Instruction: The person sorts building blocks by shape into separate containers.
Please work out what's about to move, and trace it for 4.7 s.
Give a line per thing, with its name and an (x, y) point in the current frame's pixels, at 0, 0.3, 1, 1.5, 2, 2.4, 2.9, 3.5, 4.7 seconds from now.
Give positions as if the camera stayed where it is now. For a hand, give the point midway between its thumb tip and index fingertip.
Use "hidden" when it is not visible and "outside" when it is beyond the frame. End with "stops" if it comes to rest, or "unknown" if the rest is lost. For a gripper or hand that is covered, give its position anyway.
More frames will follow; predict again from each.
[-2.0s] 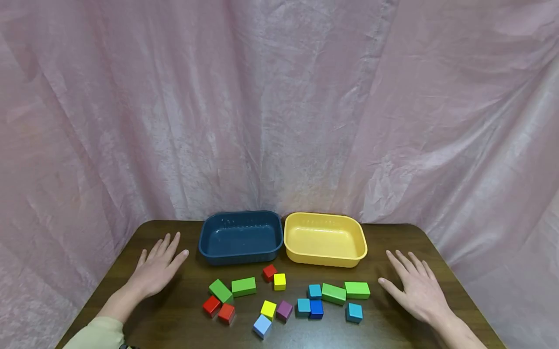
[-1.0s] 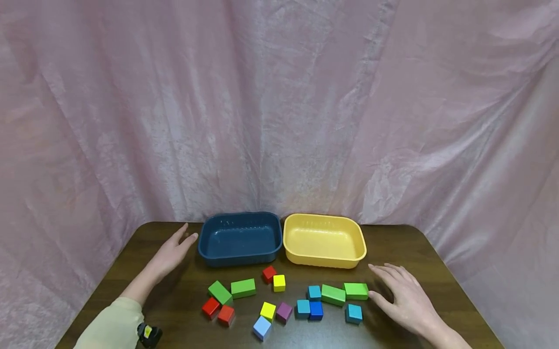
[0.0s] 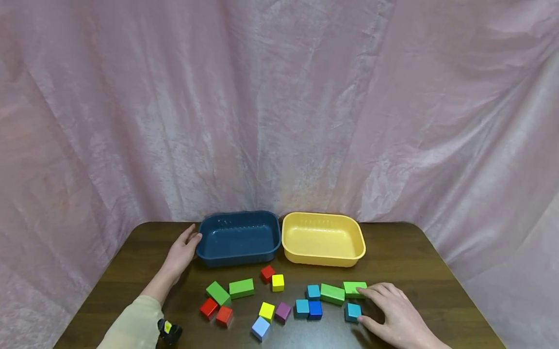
teal cube block: (353, 312) (353, 312) (353, 311) (353, 311) (352, 312) (355, 311) (340, 279) (302, 250) (268, 246)
right hand: (354, 302) (352, 306) (352, 310) (352, 311) (352, 313) (354, 311) (339, 281) (302, 252) (270, 230)

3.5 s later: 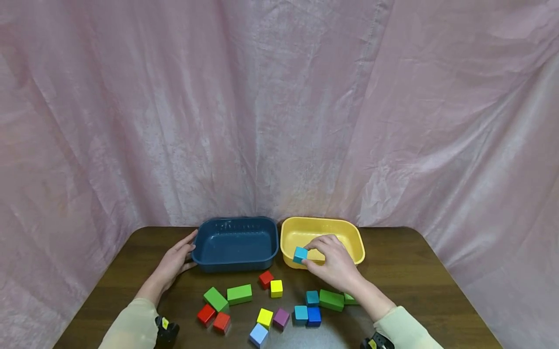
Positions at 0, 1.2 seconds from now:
teal cube block: (300, 255) (266, 251)
right hand: (301, 257) (268, 234)

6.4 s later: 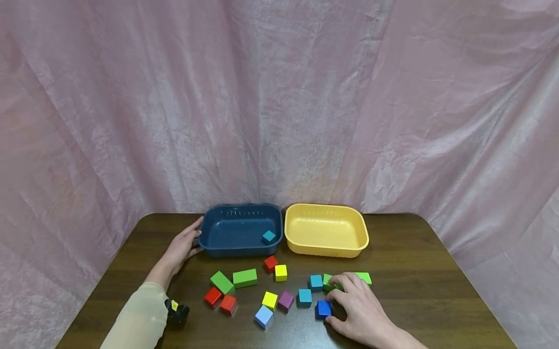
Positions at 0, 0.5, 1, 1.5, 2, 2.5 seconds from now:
dark blue cube block: (324, 309) (323, 298) (312, 267) (296, 252) (286, 239) (278, 232)
right hand: (324, 310) (323, 298) (311, 269) (296, 253) (287, 240) (277, 233)

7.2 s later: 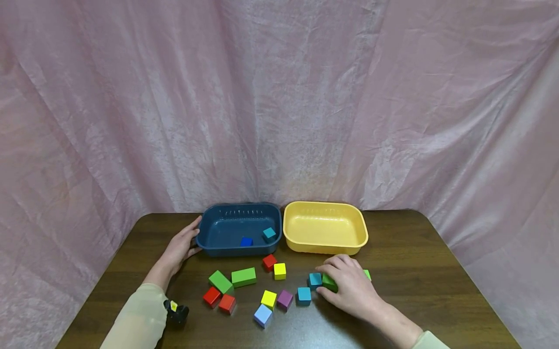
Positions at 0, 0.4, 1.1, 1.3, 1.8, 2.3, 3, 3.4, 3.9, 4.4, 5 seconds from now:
teal cube block: (315, 280) (315, 280) (315, 279) (315, 279) (315, 280) (315, 277) (315, 263) (312, 255) (305, 248) (302, 240) (297, 230)
right hand: (313, 278) (314, 278) (314, 278) (315, 278) (314, 279) (314, 276) (313, 264) (311, 257) (304, 249) (302, 242) (296, 233)

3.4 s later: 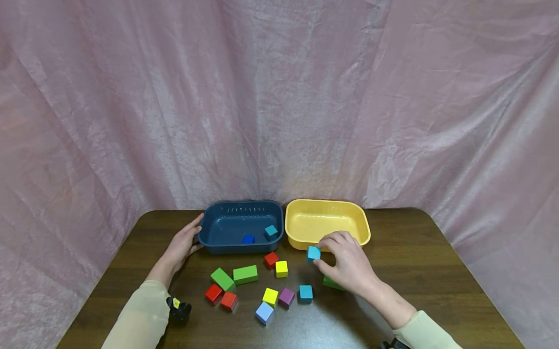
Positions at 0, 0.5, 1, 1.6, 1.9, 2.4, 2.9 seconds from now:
teal cube block: (314, 254) (306, 246) (304, 238) (299, 229) (295, 225) (288, 220) (280, 217)
right hand: (313, 255) (306, 247) (304, 240) (298, 231) (295, 226) (288, 221) (279, 217)

